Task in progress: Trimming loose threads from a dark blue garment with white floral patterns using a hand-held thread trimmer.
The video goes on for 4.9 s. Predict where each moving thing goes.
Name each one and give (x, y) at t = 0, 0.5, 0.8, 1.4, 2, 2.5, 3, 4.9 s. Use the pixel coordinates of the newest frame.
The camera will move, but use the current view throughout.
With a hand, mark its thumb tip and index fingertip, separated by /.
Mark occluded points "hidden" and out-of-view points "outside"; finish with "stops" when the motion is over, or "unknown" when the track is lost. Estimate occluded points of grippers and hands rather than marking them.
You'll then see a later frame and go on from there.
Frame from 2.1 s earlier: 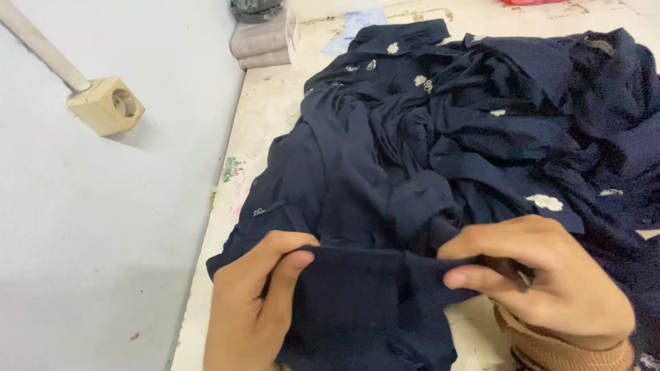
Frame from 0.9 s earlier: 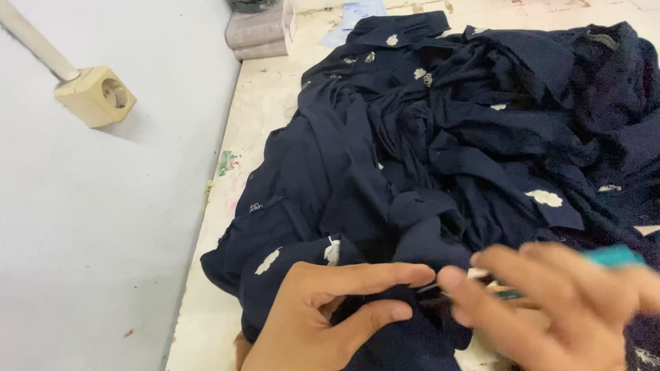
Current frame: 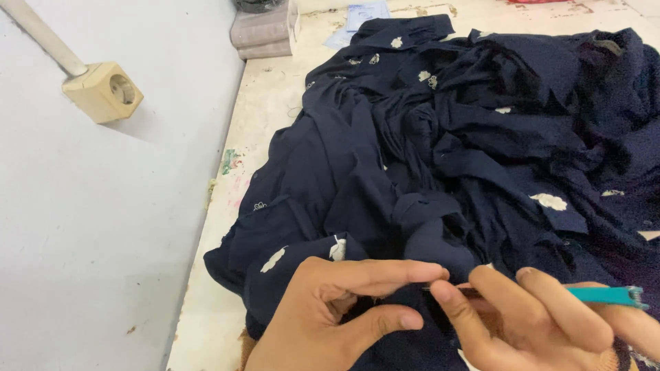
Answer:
dark blue garment with white flowers: (435, 180) (408, 189) (426, 185) (481, 176) (433, 184) (451, 183) (437, 185) (446, 185)
teal thread trimmer: (577, 295) (589, 296) (599, 295) (593, 266) (542, 305) (469, 247) (570, 192) hidden
left hand: (426, 310)/(441, 267) (413, 314)/(435, 267) (429, 312)/(444, 268) (451, 320)/(443, 230) (418, 281)/(428, 266) (424, 290)/(429, 249) (221, 205)/(207, 191) (403, 284)/(335, 258)
right hand: (446, 287)/(440, 285) (489, 307)/(448, 288) (485, 326)/(453, 283) (513, 283)/(464, 297) (478, 302)/(476, 274) (479, 262)/(457, 244) (513, 195)/(509, 194) (632, 109)/(628, 119)

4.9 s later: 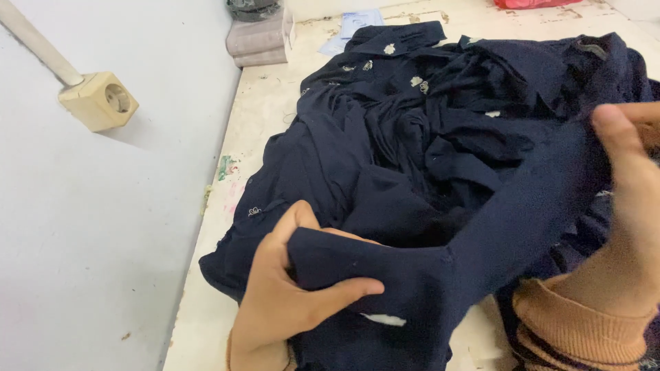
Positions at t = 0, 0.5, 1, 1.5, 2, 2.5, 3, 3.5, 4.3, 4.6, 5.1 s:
dark blue garment with white flowers: (428, 185) (429, 184) (422, 184) (418, 184) (406, 230) (403, 209) (419, 200) (443, 199) (453, 199) (452, 197) (446, 197)
teal thread trimmer: hidden (484, 310) (509, 276) (541, 237) (428, 226) (436, 275) (467, 266) (452, 275) (596, 253) (544, 309) (571, 294)
left hand: (382, 282)/(316, 258) (403, 298)/(349, 268) (388, 290)/(332, 265) (376, 279)/(344, 261) (285, 231)/(283, 213) (393, 285)/(378, 231) (393, 249)/(394, 249) (396, 278)/(382, 278) (259, 223)/(264, 233) (430, 337)/(412, 235) (457, 365)/(371, 305)
right hand: (607, 110)/(604, 119) (418, 277)/(430, 272) (464, 261)/(466, 272) (513, 259)/(505, 219) (407, 244)/(396, 223) (398, 245)/(385, 248) (402, 264)/(409, 252) (400, 281)/(418, 266) (510, 277)/(526, 263) (478, 296)/(461, 293) (499, 285)/(489, 285)

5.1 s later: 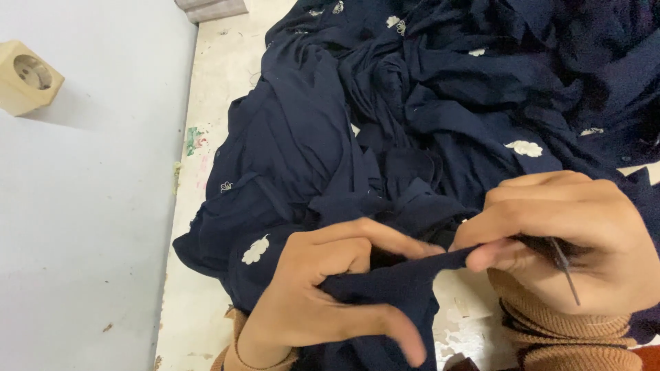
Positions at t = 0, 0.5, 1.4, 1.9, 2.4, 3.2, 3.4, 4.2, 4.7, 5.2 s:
dark blue garment with white flowers: (412, 155) (422, 153) (408, 148) (413, 147) (410, 152) (405, 151) (403, 151) (390, 153) (387, 155) (389, 162)
teal thread trimmer: (557, 256) (509, 334) (621, 187) (504, 260) (526, 272) (558, 289) (638, 258) (554, 283) (537, 310) (444, 287)
left hand: (428, 347)/(329, 291) (416, 284)/(343, 289) (406, 287)/(333, 295) (409, 281)/(382, 282) (406, 287)/(347, 299) (402, 286)/(347, 300) (403, 289)/(347, 302) (386, 287)/(324, 292) (394, 295)/(331, 303) (289, 237)/(250, 227)
right hand: (475, 253)/(466, 251) (398, 290)/(429, 261) (580, 138)/(549, 165) (450, 220)/(437, 238) (641, 64)/(607, 75) (477, 283)/(462, 285) (470, 291)/(481, 295) (529, 307)/(534, 234) (449, 292)/(440, 293) (403, 287)/(399, 279)

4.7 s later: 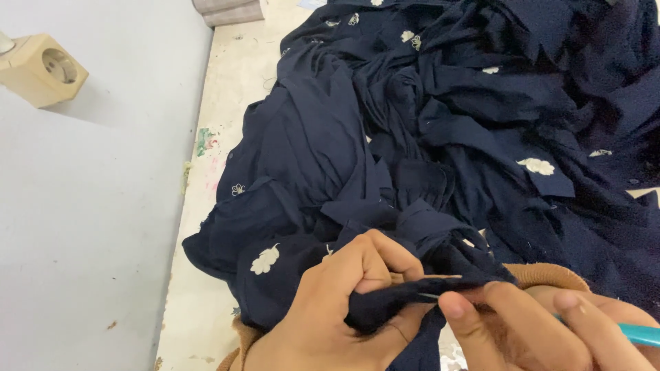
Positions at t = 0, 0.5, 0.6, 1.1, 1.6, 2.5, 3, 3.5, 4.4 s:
dark blue garment with white flowers: (423, 163) (421, 170) (416, 166) (371, 193) (391, 180) (390, 151) (401, 132) (415, 129) (405, 123)
teal thread trimmer: (562, 322) (469, 295) (473, 293) (420, 253) (455, 219) (515, 160) (463, 212) (436, 197) (454, 207)
left hand: (423, 299)/(364, 304) (319, 238)/(287, 226) (385, 281)/(365, 226) unknown
right hand: (472, 301)/(463, 301) (426, 293)/(424, 285) (428, 299)/(420, 275) (383, 295)/(383, 272) (534, 127)/(546, 103) (460, 183)/(463, 174) (396, 221)/(390, 198) (442, 176)/(414, 174) (388, 216)/(376, 169)

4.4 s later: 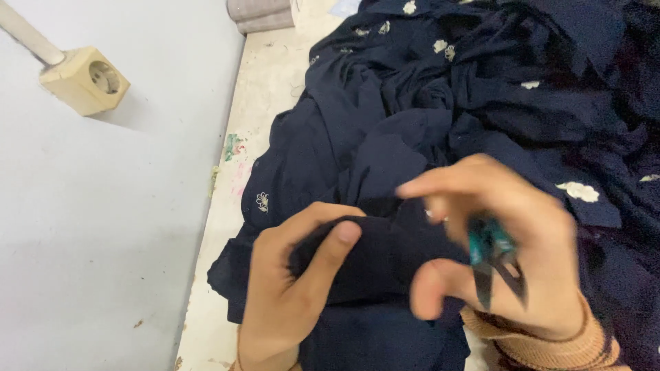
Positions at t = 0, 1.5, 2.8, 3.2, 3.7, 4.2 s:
dark blue garment with white flowers: (441, 160) (432, 149) (432, 172) (426, 187) (419, 146) (424, 143)
teal thread trimmer: (492, 256) (471, 219) (423, 260) (488, 190) (407, 201) (399, 218)
left hand: (356, 225)/(367, 230) (366, 220)/(380, 224) (356, 285)/(383, 319) (366, 256)/(325, 275) (354, 224)/(334, 224) (372, 232)/(351, 231)
right hand: (418, 257)/(408, 206) (400, 224)/(407, 218) (418, 269)/(401, 256) (493, 214)/(488, 162) (406, 198)/(407, 186) (405, 220)/(399, 205)

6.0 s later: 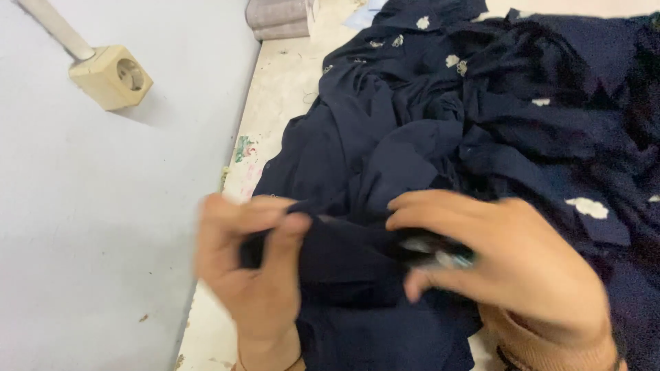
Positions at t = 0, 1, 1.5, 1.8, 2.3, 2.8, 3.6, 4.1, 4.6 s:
dark blue garment with white flowers: (449, 175) (472, 187) (471, 186) (473, 187) (480, 187) (474, 188) (468, 193) stops
teal thread trimmer: (441, 255) (646, 237) (563, 321) (522, 281) (531, 253) (552, 255) (570, 305) (610, 295) (551, 354)
left hand: (290, 205)/(275, 223) (433, 298)/(394, 282) (451, 299)/(410, 290) (445, 303)/(392, 298) (455, 309)/(425, 294) (344, 279)/(315, 259) (445, 322)/(427, 266) (404, 298)/(402, 293) (418, 297)/(436, 288)
right hand: (412, 280)/(405, 223) (533, 185)/(548, 183) (474, 289)/(471, 284) (553, 343)/(470, 245) (481, 282)/(479, 252) (465, 256)/(475, 246) (471, 288)/(447, 281) (507, 258)/(505, 248) (437, 289)/(485, 265)

